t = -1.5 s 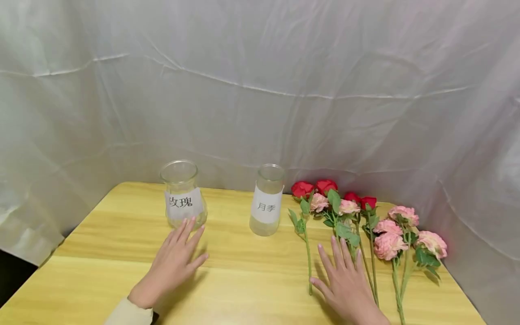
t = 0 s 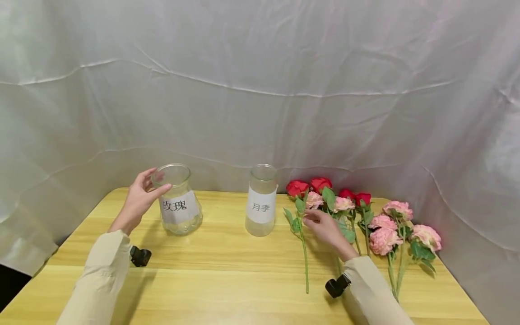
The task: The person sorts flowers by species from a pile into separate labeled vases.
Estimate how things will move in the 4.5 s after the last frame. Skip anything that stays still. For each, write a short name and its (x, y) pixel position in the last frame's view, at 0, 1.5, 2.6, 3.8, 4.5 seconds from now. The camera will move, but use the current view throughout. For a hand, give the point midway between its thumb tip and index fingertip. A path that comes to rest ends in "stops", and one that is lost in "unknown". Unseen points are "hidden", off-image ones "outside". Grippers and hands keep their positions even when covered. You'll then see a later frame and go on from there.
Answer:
red rose with light green stem: (300, 224) (301, 219) (315, 181) (282, 145) (259, 120)
right hand: (306, 215) (303, 225) (308, 198) (270, 164) (243, 141)

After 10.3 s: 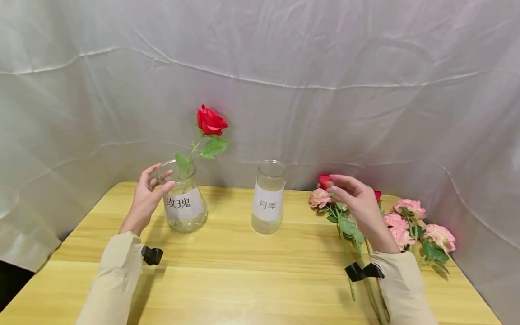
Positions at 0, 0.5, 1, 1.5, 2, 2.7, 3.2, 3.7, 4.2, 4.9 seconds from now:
large open red rose: (338, 216) (338, 216) (338, 216) (338, 216) (338, 210) (341, 198) (353, 193) (351, 190) (343, 181) (316, 152)
right hand: (331, 182) (347, 209) (346, 220) (341, 224) (339, 221) (336, 211) (342, 202) (336, 195) (324, 186) (293, 160)

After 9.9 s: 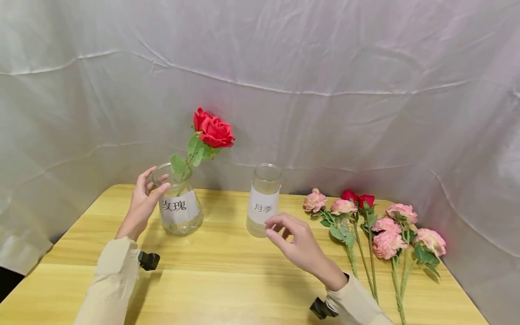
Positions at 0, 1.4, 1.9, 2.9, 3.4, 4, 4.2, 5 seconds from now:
red rosebud with dark stem: (370, 234) (370, 234) (369, 235) (370, 237) (378, 230) (371, 213) (368, 210) (352, 202)
right hand: (269, 227) (367, 232) (373, 237) (373, 249) (375, 242) (364, 222) (361, 220) (344, 208)

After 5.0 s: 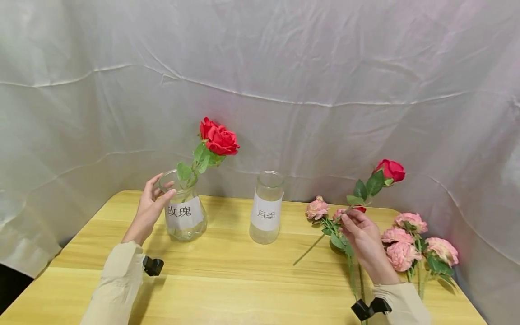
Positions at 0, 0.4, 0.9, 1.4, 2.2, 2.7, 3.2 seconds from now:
red rosebud with dark stem: (352, 207) (340, 202) (321, 197) (304, 180) (270, 153) (252, 150) (238, 149)
right hand: (345, 214) (329, 208) (308, 199) (291, 182) (257, 155) (242, 153) (229, 154)

